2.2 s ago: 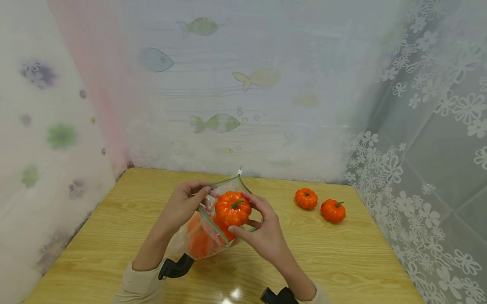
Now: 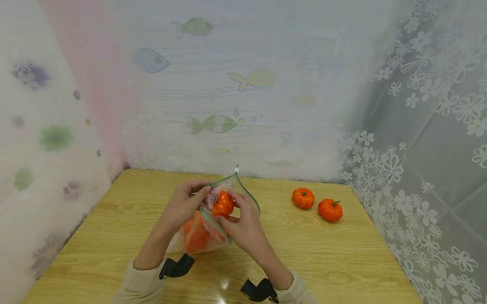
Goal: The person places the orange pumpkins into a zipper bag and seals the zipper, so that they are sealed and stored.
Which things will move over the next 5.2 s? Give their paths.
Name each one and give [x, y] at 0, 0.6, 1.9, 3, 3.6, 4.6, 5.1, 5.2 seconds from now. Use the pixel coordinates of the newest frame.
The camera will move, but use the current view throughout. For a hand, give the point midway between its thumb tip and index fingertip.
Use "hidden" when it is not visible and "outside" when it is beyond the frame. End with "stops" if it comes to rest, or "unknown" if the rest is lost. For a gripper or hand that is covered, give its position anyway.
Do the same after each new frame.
clear zipper bag with green seal: [211, 220] [210, 218] [207, 209] [205, 205] [204, 213] [206, 218] stops
small orange pumpkin: [222, 205] [219, 205] [204, 200] [198, 196] [198, 204] [200, 209] stops
left hand: [212, 188] [209, 187] [191, 177] [183, 169] [185, 181] [187, 186] stops
right hand: [219, 203] [215, 203] [299, 206] [304, 200] [305, 198] [304, 197] [300, 196] [300, 196]

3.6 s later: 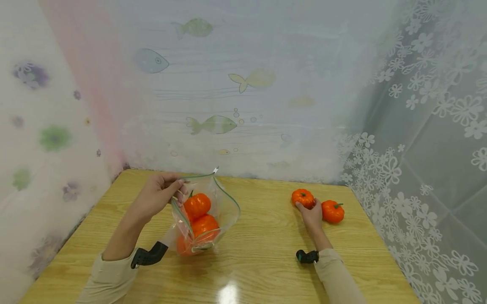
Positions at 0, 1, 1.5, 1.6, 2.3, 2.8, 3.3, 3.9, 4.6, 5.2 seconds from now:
clear zipper bag with green seal: [203, 215] [206, 220] [206, 220] [206, 221] [207, 222] [207, 221] [208, 220] [207, 218] [208, 222] [204, 225]
small orange pumpkin: [197, 206] [199, 211] [199, 211] [200, 211] [201, 212] [202, 211] [203, 211] [202, 209] [205, 212] [209, 211]
small orange pumpkin: [302, 199] [303, 201] [300, 200] [299, 200] [296, 200] [292, 202] [283, 206] [270, 211] [265, 214] [234, 227]
left hand: [185, 182] [187, 188] [187, 187] [186, 187] [189, 189] [188, 188] [189, 188] [188, 187] [194, 194] [200, 192]
right hand: [305, 199] [304, 198] [300, 198] [300, 198] [295, 199] [292, 200] [284, 206] [274, 211] [268, 213] [240, 223]

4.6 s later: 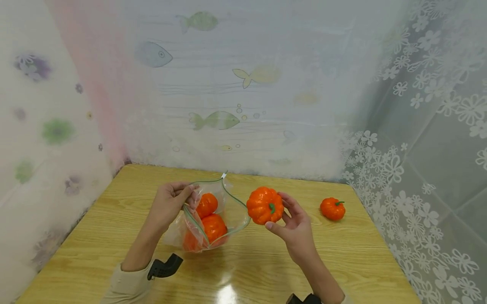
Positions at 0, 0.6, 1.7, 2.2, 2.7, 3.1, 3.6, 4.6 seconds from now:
small orange pumpkin: [265, 206] [235, 217] [223, 214] [221, 212] [220, 210] [222, 208] [218, 208] [207, 201]
left hand: [196, 188] [201, 185] [201, 184] [204, 185] [207, 185] [210, 186] [208, 186] [194, 170]
right hand: [268, 207] [240, 216] [227, 211] [223, 210] [219, 208] [219, 207] [214, 208] [272, 197]

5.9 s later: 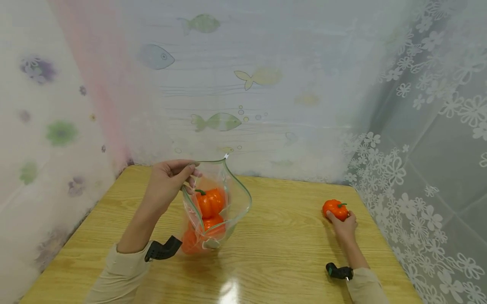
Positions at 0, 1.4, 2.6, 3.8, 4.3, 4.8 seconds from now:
small orange pumpkin: [335, 211] [333, 208] [319, 209] [291, 216] [279, 216] [268, 210]
right hand: [338, 211] [335, 206] [320, 206] [293, 215] [284, 215] [274, 207]

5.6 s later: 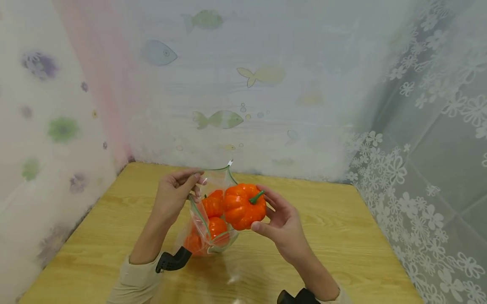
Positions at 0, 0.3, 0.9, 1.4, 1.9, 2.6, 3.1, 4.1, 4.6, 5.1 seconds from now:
clear zipper bag with green seal: [211, 213] [211, 215] [212, 217] [211, 218] [211, 217] [213, 215] [219, 215] [220, 222] [229, 214] [233, 211]
small orange pumpkin: [244, 207] [233, 206] [225, 203] [224, 203] [223, 202] [217, 202] [220, 205] [226, 209] [235, 207] [240, 206]
left hand: [200, 174] [201, 174] [202, 177] [203, 177] [204, 176] [202, 173] [207, 177] [214, 189] [197, 203] [207, 220]
right hand: [250, 204] [238, 203] [228, 199] [225, 199] [223, 198] [226, 202] [252, 189] [252, 179] [263, 171] [271, 171]

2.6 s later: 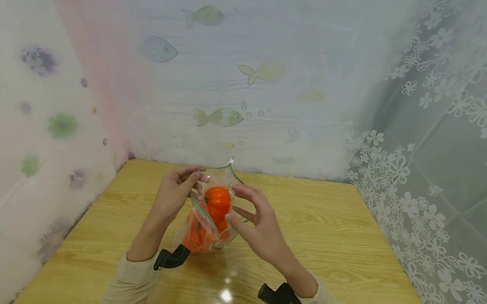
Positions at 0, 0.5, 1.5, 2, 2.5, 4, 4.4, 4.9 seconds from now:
clear zipper bag with green seal: [213, 213] [219, 213] [220, 221] [229, 212] [233, 209] [229, 201] stops
small orange pumpkin: [218, 200] [221, 204] [226, 208] [235, 205] [240, 204] [245, 199] [245, 200] [245, 204]
left hand: [202, 171] [207, 175] [215, 187] [197, 201] [207, 218] [187, 180] [182, 181] [181, 170]
right hand: [227, 200] [253, 187] [253, 177] [264, 169] [272, 169] [283, 165] stops

